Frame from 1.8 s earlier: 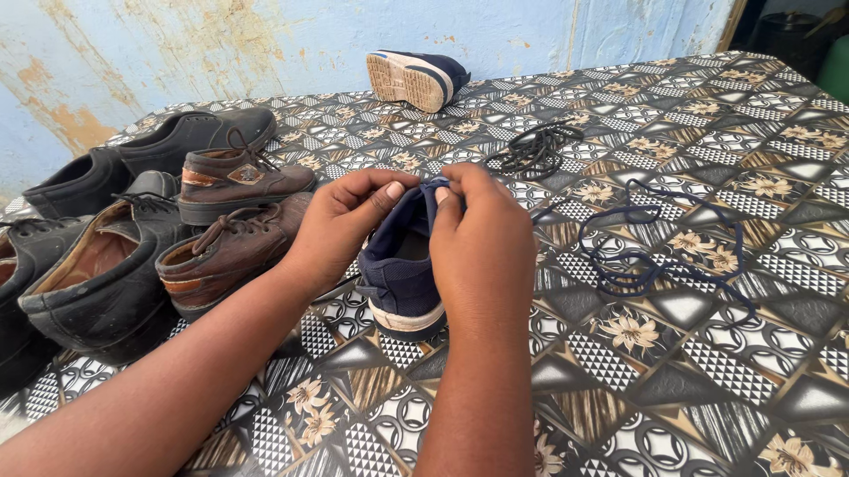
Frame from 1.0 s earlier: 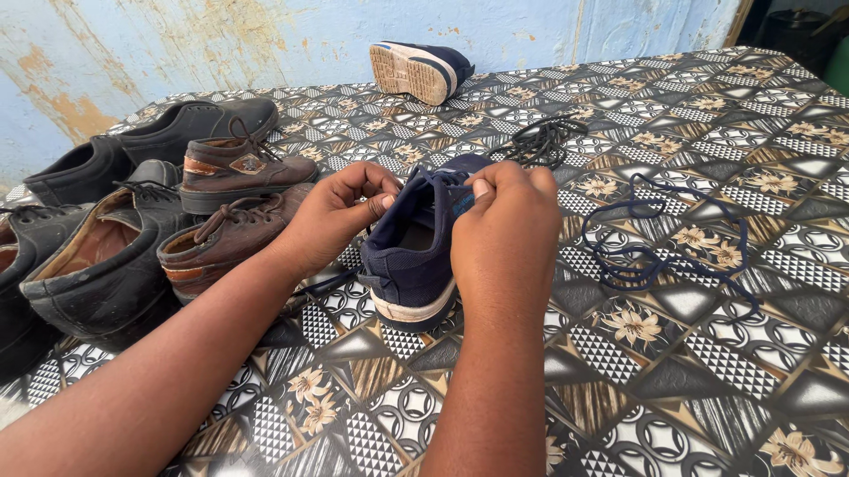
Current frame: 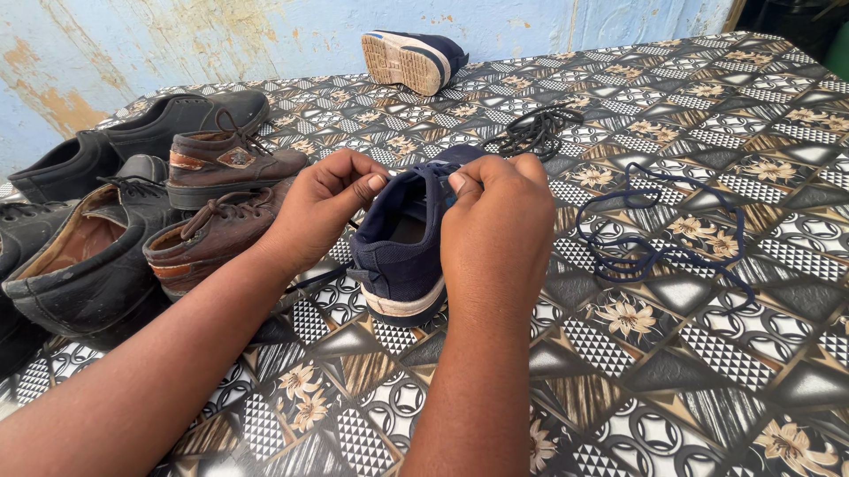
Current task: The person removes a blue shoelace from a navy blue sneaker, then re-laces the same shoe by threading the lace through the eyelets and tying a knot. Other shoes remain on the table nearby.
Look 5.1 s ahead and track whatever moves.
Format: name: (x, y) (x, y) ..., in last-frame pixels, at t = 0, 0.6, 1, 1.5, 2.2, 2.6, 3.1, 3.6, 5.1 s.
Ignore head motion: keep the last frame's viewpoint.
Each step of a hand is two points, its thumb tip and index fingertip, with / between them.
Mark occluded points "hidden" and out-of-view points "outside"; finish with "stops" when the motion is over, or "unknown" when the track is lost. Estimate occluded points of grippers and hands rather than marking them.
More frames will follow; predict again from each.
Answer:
navy blue sneaker: (409, 241) (410, 243) (417, 238) (398, 242) (407, 237) (398, 241) (387, 254) (365, 263) (389, 244)
blue shoelace: (435, 170) (436, 172) (444, 173) (428, 170) (438, 184) (425, 175) (418, 175) (424, 169) (412, 165)
left hand: (377, 181)/(382, 182) (382, 188)/(388, 187) (371, 178)/(371, 179) (391, 183)/(403, 167) (367, 177)/(364, 183) (364, 161)/(402, 175) (377, 198)/(393, 181) (395, 198)/(400, 171) (373, 163)/(389, 147)
right hand: (459, 176)/(462, 184) (442, 191)/(456, 204) (484, 183)/(491, 199) (434, 178)/(446, 194) (482, 190)/(480, 202) (449, 173)/(453, 192) (409, 196)/(416, 206) (407, 200)/(429, 199) (444, 166)/(440, 151)

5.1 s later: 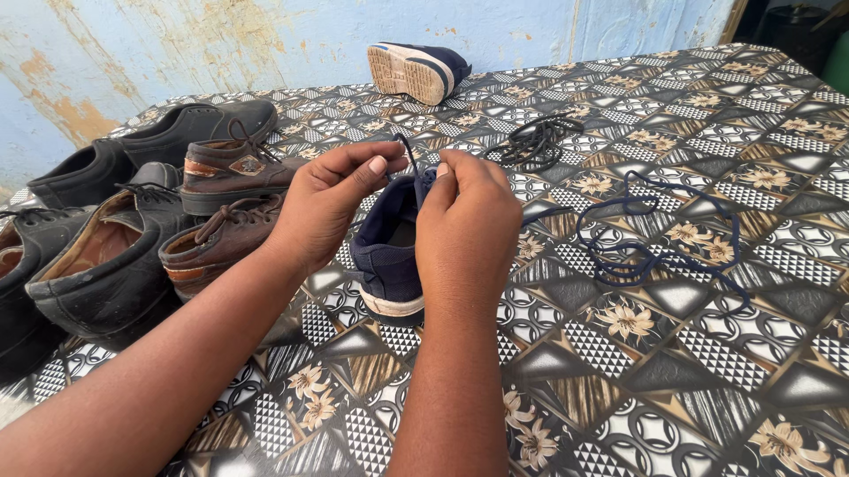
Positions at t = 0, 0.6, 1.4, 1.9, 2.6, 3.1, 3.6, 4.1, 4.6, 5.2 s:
navy blue sneaker: (395, 245) (393, 255) (393, 260) (389, 261) (412, 257) (415, 254) (414, 253) (390, 264) (383, 269) (366, 277)
blue shoelace: (418, 170) (439, 137) (410, 144) (419, 154) (440, 173) (447, 191) (450, 191) (404, 191) (399, 189) (493, 193)
left hand: (380, 167)/(396, 152) (404, 187)/(421, 173) (404, 199)/(422, 178) (410, 196)/(409, 143) (409, 208)/(410, 168) (406, 209)/(411, 183) (409, 205)/(407, 188) (396, 177)/(403, 188) (391, 171)/(407, 189) (399, 173)/(416, 193)
right hand: (448, 171)/(445, 156) (442, 181)/(423, 119) (422, 180)/(415, 145) (423, 171)/(426, 155) (525, 142)/(513, 134) (567, 173)/(554, 159) (489, 190)/(537, 142) (414, 196)/(418, 195) (401, 195)/(409, 187) (399, 186)/(418, 183)

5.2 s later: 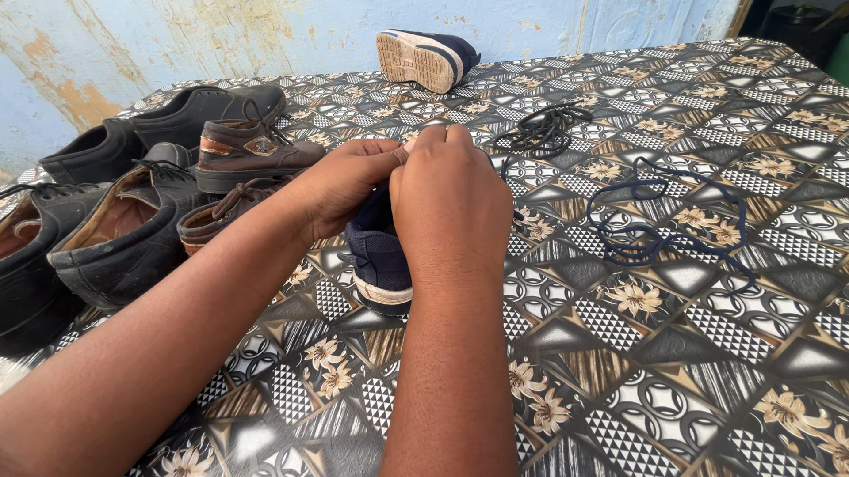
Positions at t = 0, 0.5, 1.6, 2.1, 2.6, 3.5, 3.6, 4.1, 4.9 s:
navy blue sneaker: (378, 249) (380, 249) (417, 221) (398, 226) (404, 212) (397, 224) (397, 223) (406, 219) (409, 213)
blue shoelace: (504, 168) (406, 157) (499, 148) (429, 152) (407, 152) (416, 159) (417, 160) (424, 163) (422, 155)
left hand: (412, 148)/(428, 169) (407, 149)/(422, 174) (418, 140)/(422, 168) (416, 141)/(426, 168) (382, 124)/(369, 109) (393, 156)/(403, 153) (389, 154)/(400, 151) (378, 156)/(390, 156) (400, 134)/(413, 131)
right hand: (412, 160)/(432, 157) (414, 157)/(424, 155) (652, 123)/(678, 121) (417, 155)/(434, 154) (426, 156)/(439, 155) (431, 156)/(445, 171) (432, 160)/(446, 176) (444, 166)/(454, 188) (462, 169)/(447, 149)

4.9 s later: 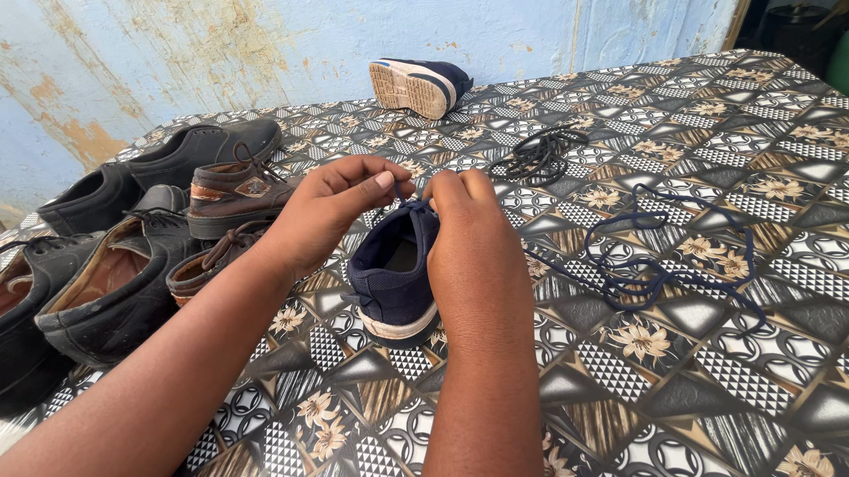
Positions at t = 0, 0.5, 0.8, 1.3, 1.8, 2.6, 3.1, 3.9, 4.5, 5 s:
navy blue sneaker: (398, 268) (392, 285) (393, 285) (399, 287) (392, 291) (391, 295) (399, 297) (403, 287) stops
blue shoelace: (411, 203) (414, 206) (414, 206) (433, 207) (424, 217) (411, 208) (407, 210) (394, 219) (403, 218) (401, 219)
left hand: (387, 183)/(402, 177) (399, 206)/(410, 186) (398, 209)/(412, 186) (407, 219)/(422, 214) (402, 217)/(423, 188) (402, 215)/(404, 176) (396, 221)/(385, 207) (347, 168)/(345, 189) (302, 130)/(297, 156) (329, 151)/(331, 144)
right hand: (452, 217)/(436, 197) (436, 211)/(432, 195) (442, 209)/(435, 189) (455, 213)/(450, 173) (444, 184)/(441, 152) (423, 193)/(427, 196) (439, 196)/(460, 199) (464, 149)/(455, 187) (584, 155)/(540, 170) (519, 153)/(495, 134)

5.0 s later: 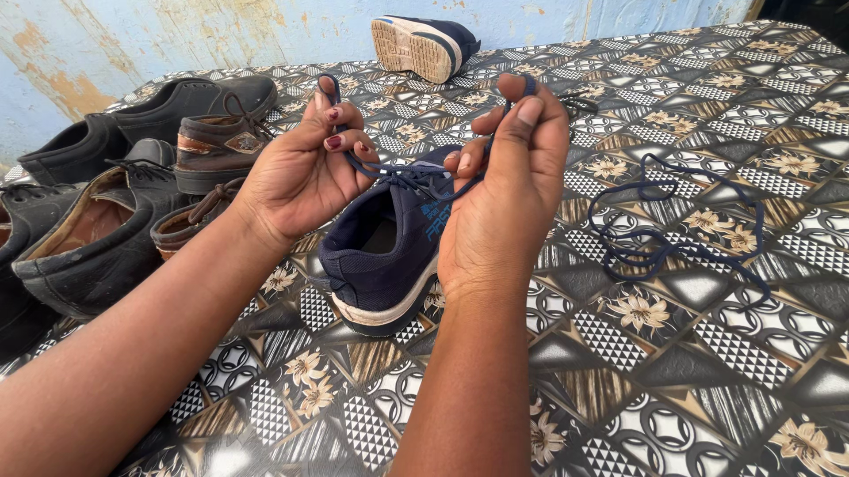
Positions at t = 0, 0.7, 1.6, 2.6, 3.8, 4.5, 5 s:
blue shoelace: (399, 174) (388, 174) (394, 178) (349, 108) (367, 147) (395, 174) (429, 169)
left hand: (325, 98)/(327, 89) (329, 99)/(331, 78) (338, 104)/(342, 89) (286, 71)/(382, 127) (360, 102)/(393, 137) (279, 68)/(303, 97) (352, 134)/(381, 107)
right hand: (531, 101)/(505, 79) (439, 93)/(445, 52) (454, 103)/(469, 82) (346, 102)/(354, 106) (384, 135)/(394, 123) (563, 132)/(540, 152) (397, 157)/(437, 135)

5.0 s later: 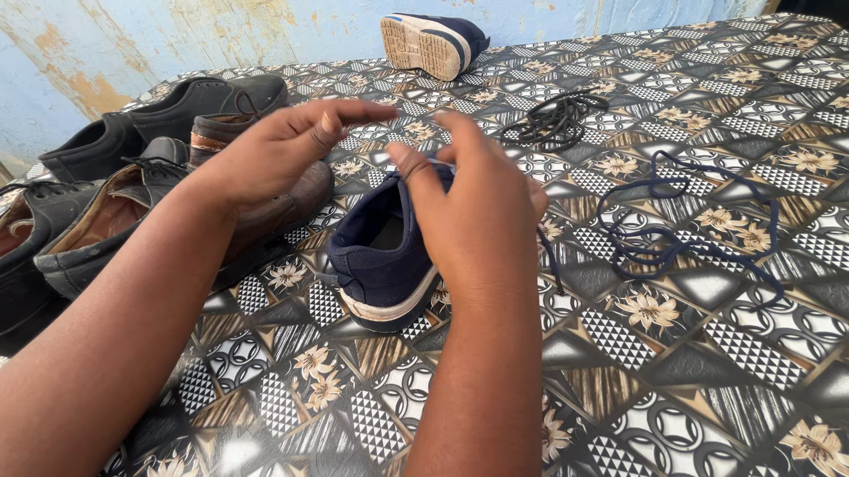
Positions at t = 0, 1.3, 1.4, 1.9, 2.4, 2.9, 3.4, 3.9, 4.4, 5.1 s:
blue shoelace: (431, 166) (402, 174) (406, 175) (410, 179) (408, 178) (403, 154) (396, 150) (400, 130) (412, 135) (401, 162)
left hand: (353, 131)/(383, 104) (320, 86)/(344, 86) (345, 105)/(366, 85) (335, 109)/(341, 72) (358, 125)/(366, 99) (391, 161)/(387, 150) (397, 164)/(402, 150) (395, 151)/(403, 137) (396, 158)/(405, 126) (392, 149)/(396, 156)
right hand: (398, 154)/(439, 131) (547, 118)/(527, 100) (538, 119)/(522, 102) (543, 113)/(523, 102) (483, 113)/(469, 76) (423, 127)/(426, 118) (414, 140)/(442, 126) (398, 147)/(404, 123) (426, 124)/(428, 123) (428, 156)/(413, 162)

